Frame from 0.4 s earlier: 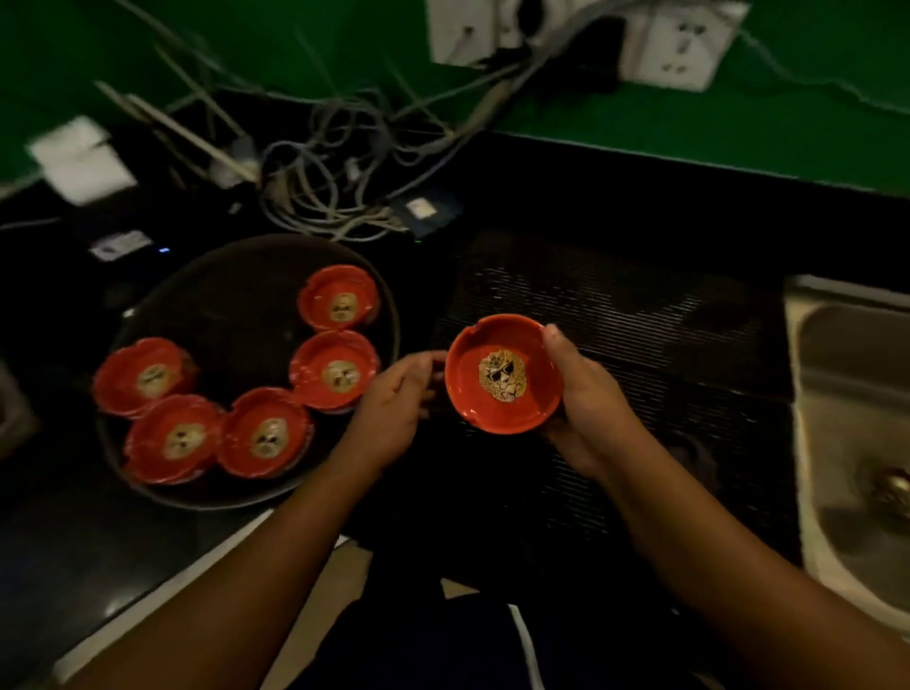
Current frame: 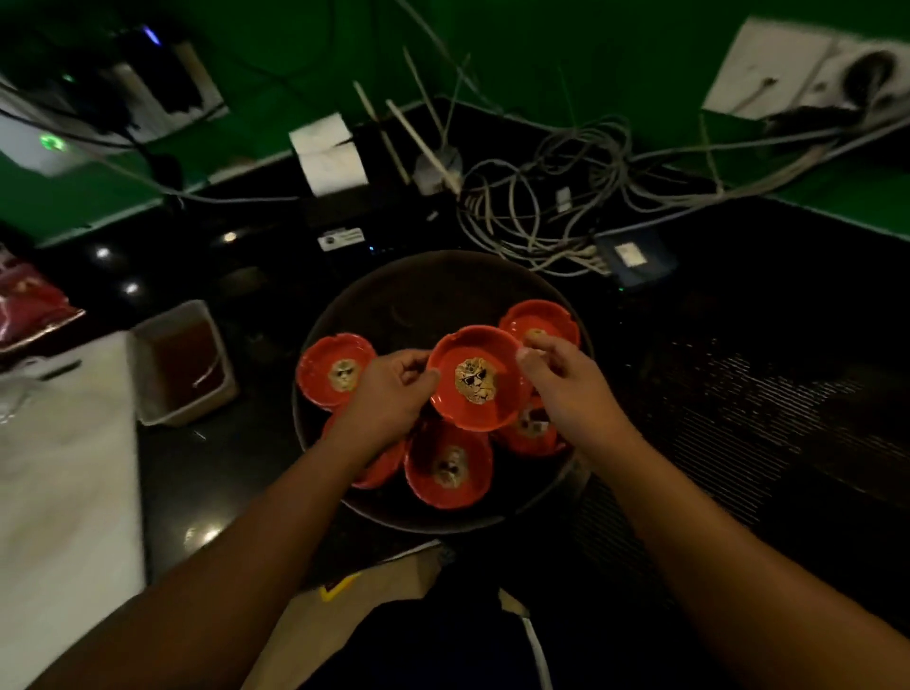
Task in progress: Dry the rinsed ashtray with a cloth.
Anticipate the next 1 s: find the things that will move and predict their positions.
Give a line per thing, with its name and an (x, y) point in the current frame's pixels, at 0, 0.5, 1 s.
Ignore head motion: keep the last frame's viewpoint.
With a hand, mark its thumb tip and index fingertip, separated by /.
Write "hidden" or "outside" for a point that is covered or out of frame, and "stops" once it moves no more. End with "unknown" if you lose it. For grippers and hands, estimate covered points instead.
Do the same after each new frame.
red ashtray with skull design: (478, 378) (395, 301) (383, 311)
left hand: (438, 370)/(448, 356) (370, 283)/(369, 287) (360, 304)/(352, 280)
right hand: (519, 343)/(516, 338) (426, 363)/(439, 341) (425, 367)/(438, 345)

